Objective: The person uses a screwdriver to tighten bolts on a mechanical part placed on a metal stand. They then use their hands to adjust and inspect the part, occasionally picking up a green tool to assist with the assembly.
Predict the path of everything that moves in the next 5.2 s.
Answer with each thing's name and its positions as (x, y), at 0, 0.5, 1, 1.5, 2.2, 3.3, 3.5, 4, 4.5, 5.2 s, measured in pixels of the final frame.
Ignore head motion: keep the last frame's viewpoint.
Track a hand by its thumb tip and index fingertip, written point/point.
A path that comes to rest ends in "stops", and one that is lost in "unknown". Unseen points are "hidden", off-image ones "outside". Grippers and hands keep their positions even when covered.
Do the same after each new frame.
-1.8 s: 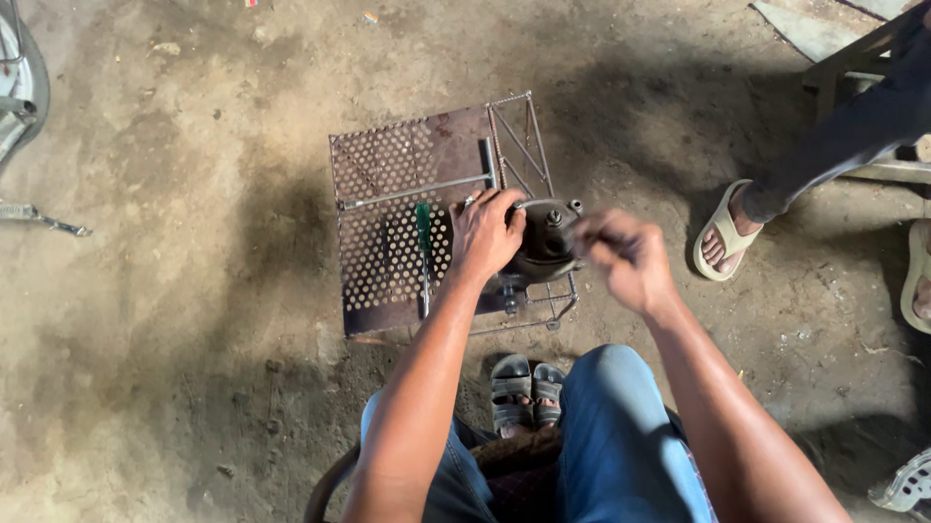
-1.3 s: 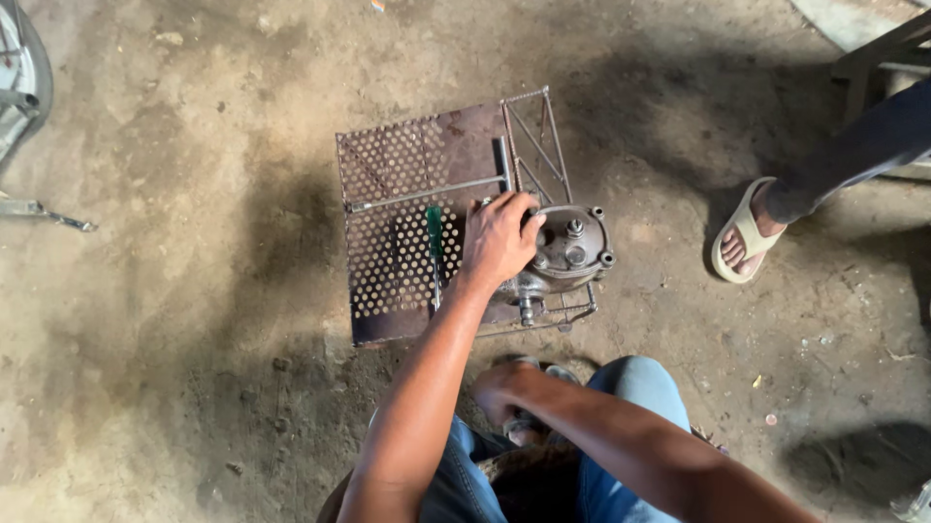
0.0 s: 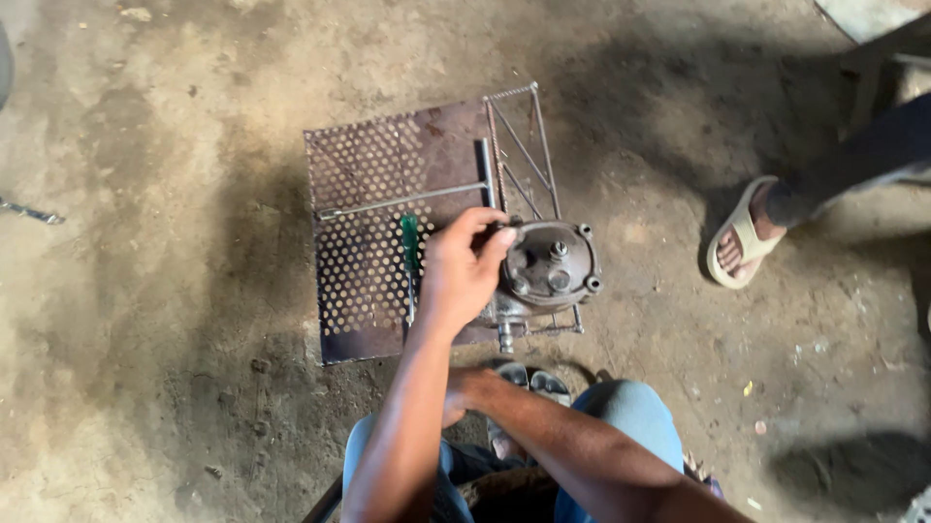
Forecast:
short dark metal bolt: (512, 227) (524, 262) (490, 256) (482, 215) (511, 218) (514, 219) (505, 216) (581, 206) (622, 272) (616, 284)
left hand: (511, 235)/(504, 223) (503, 276)/(509, 256) (478, 276)/(475, 253) (479, 223)/(478, 207) (503, 227)/(503, 213) (505, 228)/(499, 209) (509, 226)/(485, 194) (535, 227)/(527, 183) (540, 230)/(536, 220) (536, 236)/(538, 221)
right hand: (437, 423)/(425, 413) (434, 398)/(426, 381) (432, 411)/(421, 394) (525, 232)/(523, 213) (537, 237)/(531, 213) (523, 236)/(536, 200) (519, 233)/(503, 208) (585, 218)/(585, 199) (629, 282)/(632, 265) (626, 297)/(622, 279)

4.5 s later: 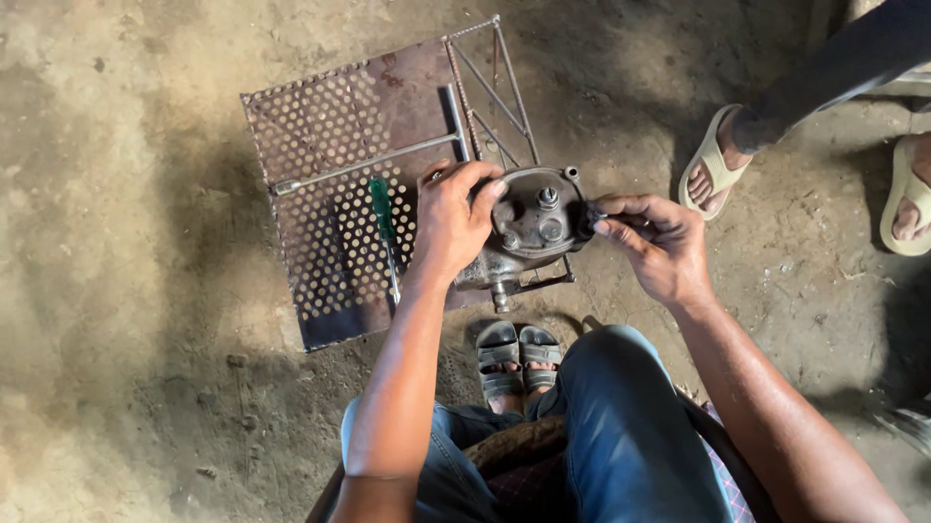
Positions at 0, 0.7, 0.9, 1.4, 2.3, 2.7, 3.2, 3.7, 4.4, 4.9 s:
short dark metal bolt: (594, 216) (589, 229) (589, 230) (592, 227) (591, 227) (590, 230) (589, 232) (577, 229) stops
right hand: (601, 226)/(603, 208) (601, 242)/(595, 224) (598, 242)/(592, 222) (589, 239)/(596, 216) (590, 244)/(595, 217) (594, 248)/(593, 222) (598, 245)/(590, 224) (579, 236)/(590, 221) (579, 232)/(578, 212) (578, 229)/(584, 218)

